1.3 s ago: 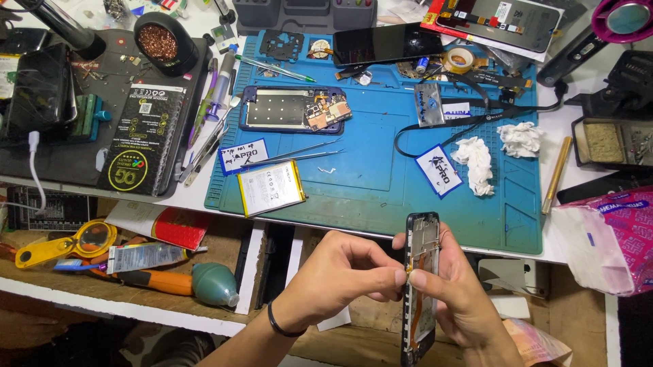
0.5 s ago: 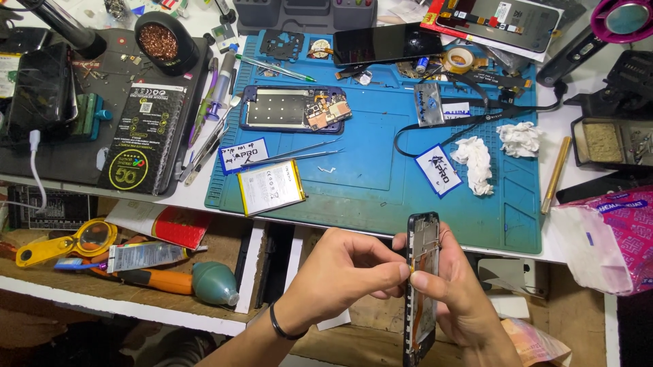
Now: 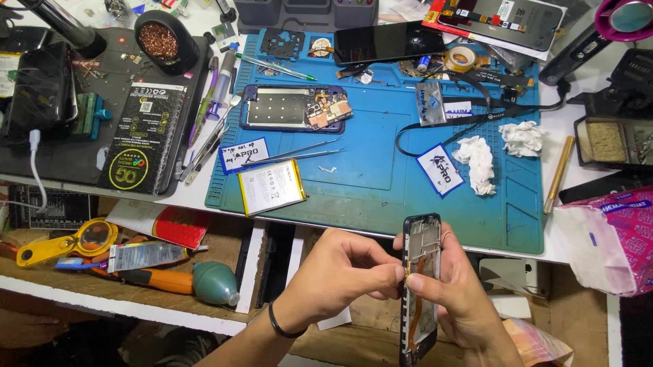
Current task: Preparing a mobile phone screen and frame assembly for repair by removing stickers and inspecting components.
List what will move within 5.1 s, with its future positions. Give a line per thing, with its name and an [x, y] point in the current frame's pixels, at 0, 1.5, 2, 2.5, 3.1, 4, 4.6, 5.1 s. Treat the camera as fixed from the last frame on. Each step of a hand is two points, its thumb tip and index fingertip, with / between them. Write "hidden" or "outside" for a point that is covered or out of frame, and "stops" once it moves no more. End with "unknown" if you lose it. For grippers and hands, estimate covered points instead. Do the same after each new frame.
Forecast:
black phone screen frame assembly: [420, 288] [421, 288] [440, 290] [450, 292] [435, 291] stops
left hand: [404, 270]/[402, 280] [402, 269]/[403, 270] [422, 277]/[430, 277] [436, 280]/[440, 289] [424, 282]/[421, 294] [417, 280]/[415, 289] [412, 281]/[408, 290] [416, 278]/[420, 289]
right hand: [410, 277]/[410, 235] [410, 274]/[409, 235] [439, 278]/[410, 231] [454, 278]/[412, 230] [434, 283]/[418, 226] [425, 281]/[417, 235] [421, 281]/[415, 235] [429, 276]/[426, 231]

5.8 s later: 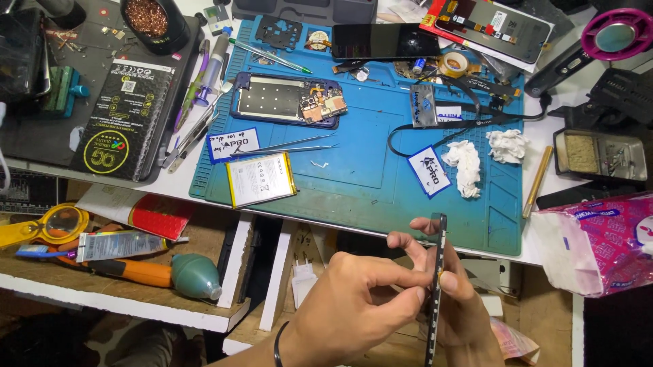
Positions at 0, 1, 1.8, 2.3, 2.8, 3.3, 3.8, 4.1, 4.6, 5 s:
black phone screen frame assembly: [436, 287] [436, 270] [353, 172] [343, 180] [349, 171] [352, 176] [341, 180] [340, 179] [337, 179] [335, 175]
left hand: [415, 290]/[430, 292] [416, 260]/[444, 252] unknown
right hand: [442, 277]/[413, 226] [447, 251]/[437, 212] [361, 148]/[360, 112] [350, 159]/[350, 123] [358, 153]/[362, 125] [358, 157]/[363, 121] [342, 166]/[356, 125] [340, 165]/[355, 124] [335, 165]/[354, 122] [339, 171]/[350, 119]

